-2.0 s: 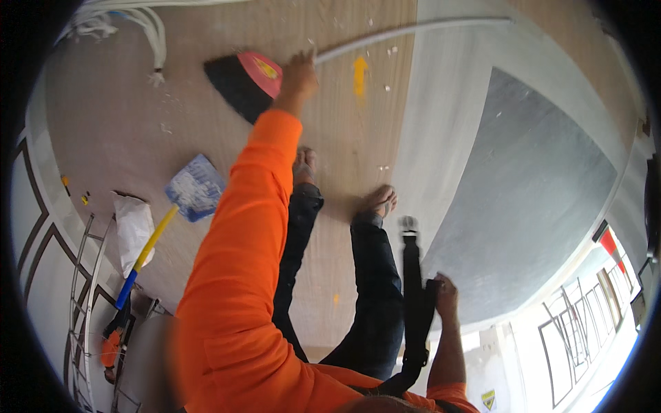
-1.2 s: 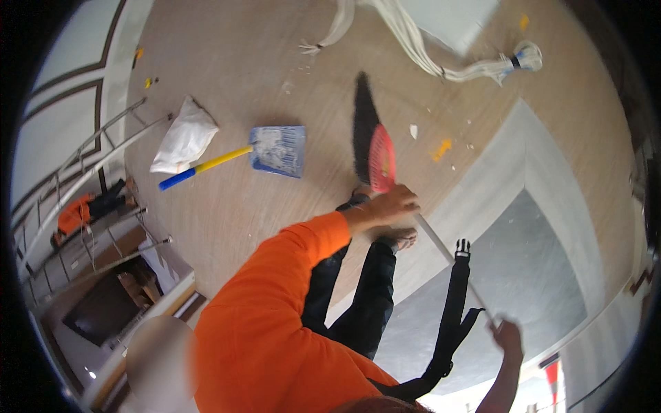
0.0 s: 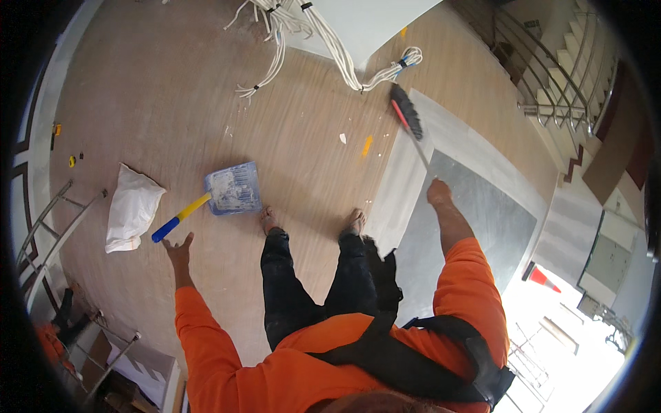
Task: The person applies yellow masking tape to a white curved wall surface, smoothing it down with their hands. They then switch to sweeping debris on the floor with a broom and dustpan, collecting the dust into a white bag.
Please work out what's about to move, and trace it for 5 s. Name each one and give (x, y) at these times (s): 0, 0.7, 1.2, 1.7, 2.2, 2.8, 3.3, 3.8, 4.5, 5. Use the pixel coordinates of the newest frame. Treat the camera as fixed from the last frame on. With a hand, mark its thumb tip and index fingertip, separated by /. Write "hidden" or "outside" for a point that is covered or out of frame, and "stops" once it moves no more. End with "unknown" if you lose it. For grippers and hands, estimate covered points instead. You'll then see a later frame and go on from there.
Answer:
red and black broom with grey handle: (404, 118) (373, 109) (341, 180) (371, 213) (244, 158) (195, 149) (189, 155) (240, 204) (118, 163) (116, 134)
blue dustpan with yellow handle: (223, 192) (218, 190) (223, 201) (189, 201) (179, 179) (169, 170) (166, 180) (158, 195) (117, 192) (90, 161)
left hand: (188, 234)/(160, 234) (174, 231)/(168, 227) (167, 245)/(169, 247) (131, 232)/(131, 232) (137, 195)/(135, 193) (128, 193)/(126, 190) (122, 214)/(119, 208) (113, 238)/(111, 233) (59, 255)/(61, 251) (42, 208)/(43, 204)
right hand: (433, 189)/(435, 187) (401, 183)/(405, 179) (399, 279)/(403, 262) (363, 278)/(366, 273) (297, 282)/(307, 264) (265, 260)/(272, 239) (273, 256)/(278, 236) (272, 278)/(275, 278) (183, 249)/(186, 246) (152, 206)/(155, 203)

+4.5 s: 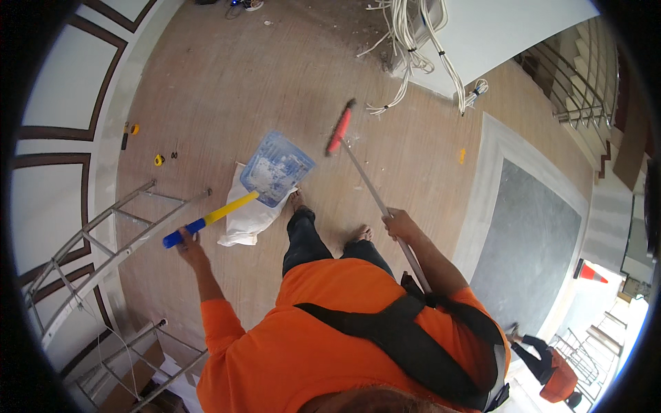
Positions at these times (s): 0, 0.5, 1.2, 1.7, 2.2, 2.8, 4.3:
red and black broom with grey handle: (340, 132) (300, 121) (413, 160) (347, 116) (356, 142) (318, 98) outside
blue dustpan with yellow handle: (270, 177) (224, 141) (293, 91) (309, 82) (310, 70) (300, 60) (228, 33)
left hand: (183, 230)/(181, 228) (154, 178)/(152, 176) (265, 79)/(261, 75) (298, 74)/(296, 69) (303, 68)/(306, 61) (292, 55)/(294, 49) (185, 42)/(184, 42)
right hand: (382, 216)/(379, 216) (328, 187)/(324, 187) (402, 258)/(409, 253) (343, 205)/(351, 195) (304, 213)/(316, 211) (268, 198)/(284, 193) (276, 14)/(279, 15)

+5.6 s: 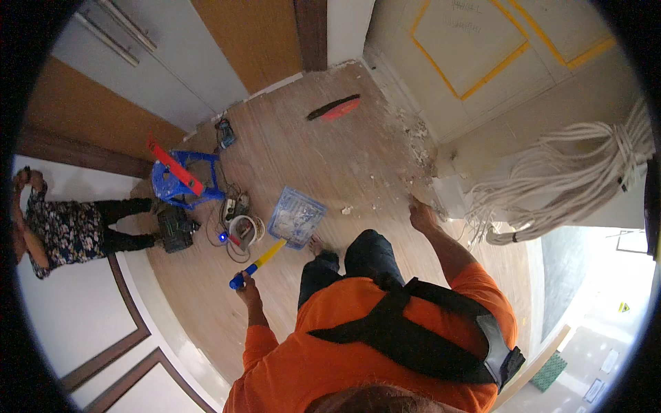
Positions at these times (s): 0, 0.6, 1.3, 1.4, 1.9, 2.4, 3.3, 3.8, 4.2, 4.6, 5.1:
red and black broom with grey handle: (340, 109) (365, 78) (398, 97) (400, 108) (415, 118) (431, 116) (443, 136) (435, 144) (417, 166) (422, 119) (403, 128)
blue dustpan with yellow handle: (292, 224) (311, 183) (312, 174) (310, 174) (303, 182) (311, 188) (319, 179) (310, 180) stops
left hand: (246, 274)/(243, 274) (257, 229)/(254, 230) (258, 204)/(254, 206) (258, 204)/(253, 206) (243, 190)/(240, 192) (246, 187)/(241, 187) (253, 173)/(248, 176) (245, 178)/(243, 180) (247, 186)/(240, 187) (250, 180)/(243, 183) (253, 190)/(248, 190)
right hand: (411, 207)/(411, 195) (393, 145)/(395, 135) (413, 169)/(415, 161) (415, 191)/(417, 180) (418, 193)/(419, 191) (432, 199)/(434, 194) (424, 226)/(426, 222) (420, 246)/(423, 242) (401, 267)/(401, 265) (408, 192)/(413, 188) (407, 241)/(410, 230)

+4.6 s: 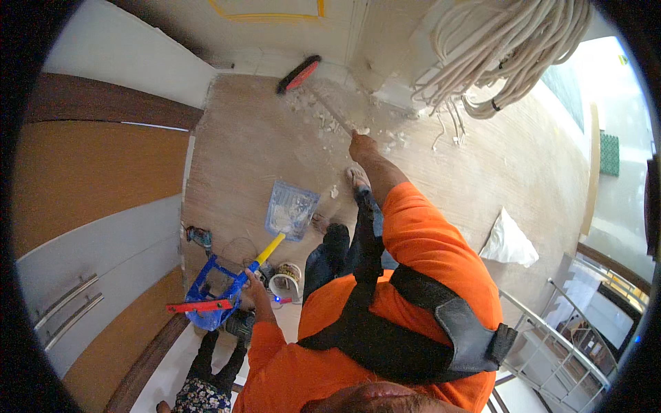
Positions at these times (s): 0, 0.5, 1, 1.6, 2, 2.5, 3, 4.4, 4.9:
red and black broom with grey handle: (303, 76) (295, 108) (302, 124) (325, 103) (310, 80) (328, 95) (343, 100) (355, 129) (391, 150)
left hand: (246, 270)/(245, 273) (256, 272)/(253, 273) (258, 272)/(257, 276) (256, 272)/(252, 277) (255, 268)/(252, 269) (252, 266)/(248, 269) (245, 264)/(242, 272) (257, 256)/(254, 265) (253, 263)/(251, 263)
right hand: (359, 147)/(359, 137) (397, 197)/(391, 183) (380, 179)/(379, 168) (387, 167)/(384, 158) (390, 158)/(387, 148) (417, 190)/(415, 178) (415, 204)/(414, 197) (445, 245)/(445, 243) (442, 200)/(442, 201)

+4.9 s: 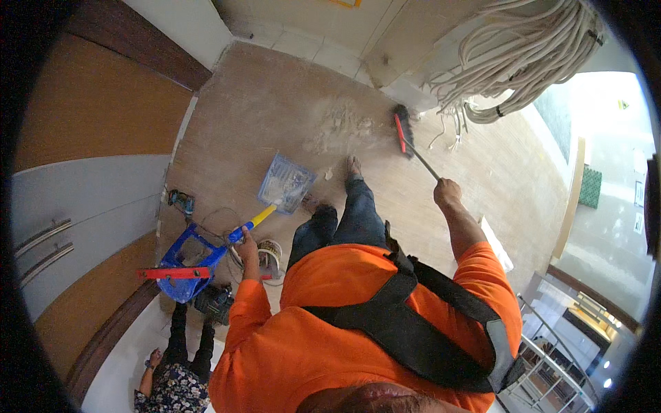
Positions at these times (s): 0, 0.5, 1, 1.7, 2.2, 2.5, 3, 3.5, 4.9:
red and black broom with grey handle: (401, 133) (346, 118) (332, 80) (198, 97) (197, 125) (214, 120) (225, 110) (227, 85) (230, 56)
blue dustpan with yellow handle: (282, 191) (283, 196) (284, 200) (283, 202) (270, 206) (270, 202) (268, 194) (270, 191) (290, 165)
left hand: (244, 226)/(240, 228) (259, 233)/(257, 236) (267, 243)/(261, 246) (283, 257)/(279, 259) (279, 262)/(273, 264) (279, 253)/(272, 255) (275, 248)/(269, 249) (282, 244)/(276, 247) (299, 226)/(294, 229)
right hand: (442, 186)/(441, 187) (457, 178)/(455, 173) (410, 128)/(408, 124) (309, 116)/(305, 110) (285, 148)/(285, 144) (332, 150)/(329, 142) (327, 149)/(328, 146) (324, 117)/(324, 113) (313, 92)/(313, 91)

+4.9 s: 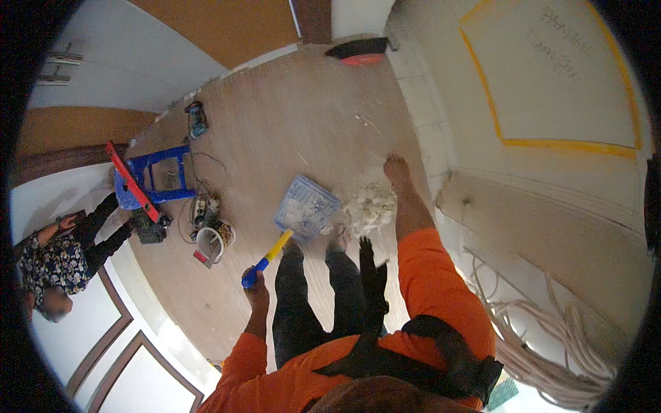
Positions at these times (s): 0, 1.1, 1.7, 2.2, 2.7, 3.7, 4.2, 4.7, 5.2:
red and black broom with grey handle: (362, 58) (353, 189) (307, 187) (369, 131) (372, 221) (412, 251) (409, 247) (409, 244) (381, 252)
blue dustpan with yellow handle: (302, 215) (282, 253) (283, 284) (299, 275) (304, 276) (300, 289) (295, 291) (300, 291) (325, 274)
left hand: (259, 273)/(253, 269) (251, 308)/(246, 304) (257, 326)/(252, 322) (274, 315)/(268, 313) (279, 305)/(271, 301) (282, 297)/(273, 293) (268, 298)/(259, 292) (283, 293)/(273, 286) (314, 267)/(302, 257)
right hand: (387, 171)/(387, 168) (393, 308)/(395, 303) (375, 292)/(378, 284) (407, 259)/(412, 250) (397, 322)/(397, 316) (461, 288)/(464, 280) (451, 287)/(456, 282) (452, 285)/(455, 280) (442, 293)/(443, 285)

